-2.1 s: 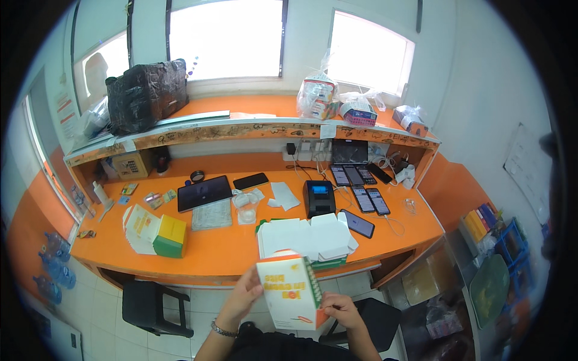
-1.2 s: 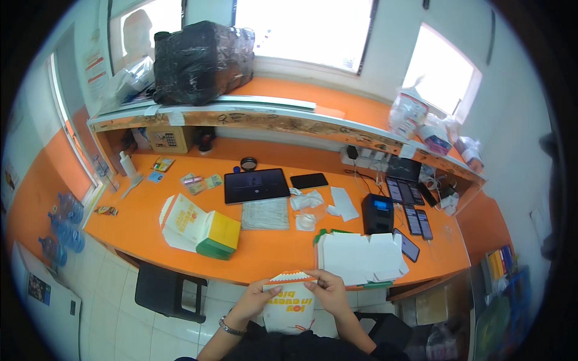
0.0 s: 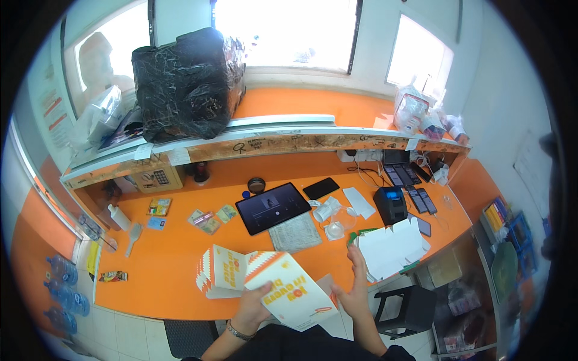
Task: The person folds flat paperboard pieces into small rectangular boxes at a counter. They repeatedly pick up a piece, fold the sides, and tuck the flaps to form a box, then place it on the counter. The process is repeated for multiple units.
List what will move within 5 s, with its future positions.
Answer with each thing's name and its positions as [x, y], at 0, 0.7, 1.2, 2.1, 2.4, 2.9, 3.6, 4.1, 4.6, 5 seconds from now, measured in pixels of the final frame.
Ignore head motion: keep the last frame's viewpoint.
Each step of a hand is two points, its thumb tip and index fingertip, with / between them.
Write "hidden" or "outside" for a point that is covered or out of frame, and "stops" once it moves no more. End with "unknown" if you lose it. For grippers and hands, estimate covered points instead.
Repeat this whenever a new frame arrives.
printed yellow, green and white paperboard box: [291, 291] [324, 291] [246, 269] [238, 275] [237, 277] [241, 271] [254, 275] stops
printed yellow, green and white paperboard box: [391, 248] [391, 248] [391, 248] [391, 248] [391, 248] [391, 248] [387, 246] [471, 288] [415, 273] [401, 278]
left hand: [271, 283]/[274, 266] [320, 312]/[333, 294] [246, 264]/[240, 248] [234, 281]/[227, 273] [231, 286]/[215, 267] [266, 276]/[254, 256] [349, 281]/[349, 259] [434, 302]/[435, 295] [394, 288]/[393, 279] [388, 297]/[390, 286]
right hand: [327, 286]/[349, 250] [316, 276]/[338, 253] [256, 269]/[262, 244] [251, 263]/[253, 258] [242, 264]/[246, 258] [340, 248]/[344, 243] [385, 252]/[385, 251] unknown

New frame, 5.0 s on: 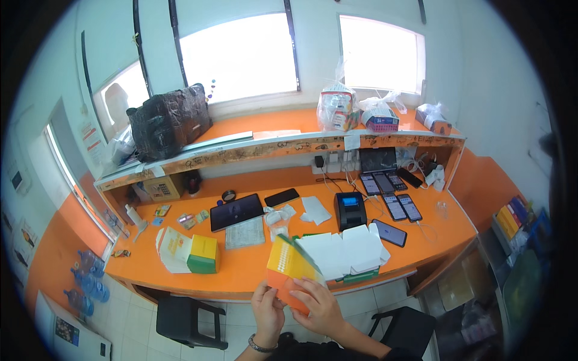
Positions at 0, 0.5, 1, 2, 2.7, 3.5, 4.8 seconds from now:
printed yellow, green and white paperboard box: [291, 273] [297, 285] [317, 282] [308, 280] [319, 305] [335, 300] [355, 247]
left hand: [268, 287]/[275, 277] [292, 290]/[294, 290] [316, 298]/[316, 291] [314, 302]/[313, 291] [293, 287]/[293, 281] [321, 299]/[327, 296] [342, 320]/[337, 303]
right hand: [294, 308]/[292, 292] [319, 299]/[319, 293] [320, 296]/[323, 296] [317, 300]/[319, 293] [336, 298]/[333, 285] [334, 304]/[338, 302] [350, 295]/[358, 280]

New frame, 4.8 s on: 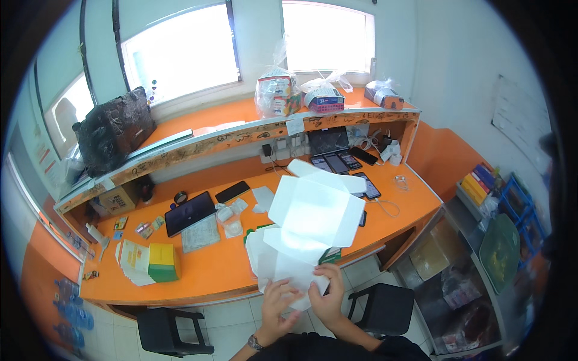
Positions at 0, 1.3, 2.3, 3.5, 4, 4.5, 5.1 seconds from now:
printed yellow, green and white paperboard box: [307, 235] [258, 294] [260, 292] [282, 280] [287, 289] [272, 288] [259, 290]
left hand: [307, 311]/[299, 294] [282, 296]/[273, 284] [282, 294]/[276, 285] [272, 285]/[274, 278] [273, 293]/[269, 280] [290, 293]/[289, 288] [277, 296]/[276, 286]
right hand: [311, 285]/[316, 268] [292, 288]/[294, 288] [286, 285]/[288, 282] [301, 288]/[295, 286] [300, 293]/[298, 289] [294, 291]/[296, 287] [278, 295]/[282, 298]

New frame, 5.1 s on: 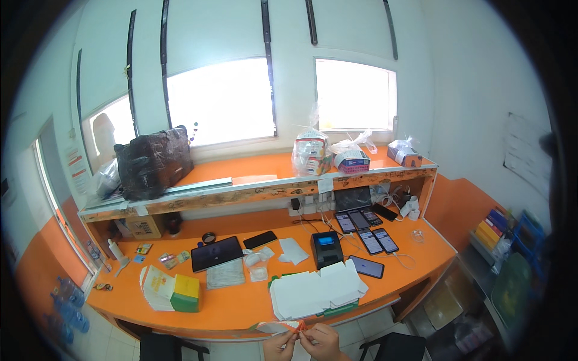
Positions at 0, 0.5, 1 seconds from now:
printed yellow, green and white paperboard box: [282, 329] [266, 331] [270, 334]
left hand: [297, 335]/[297, 326] [292, 346]/[281, 325] [294, 354]/[287, 330]
right hand: [300, 333]/[303, 335] [290, 329]/[292, 328] [292, 336]/[297, 339]

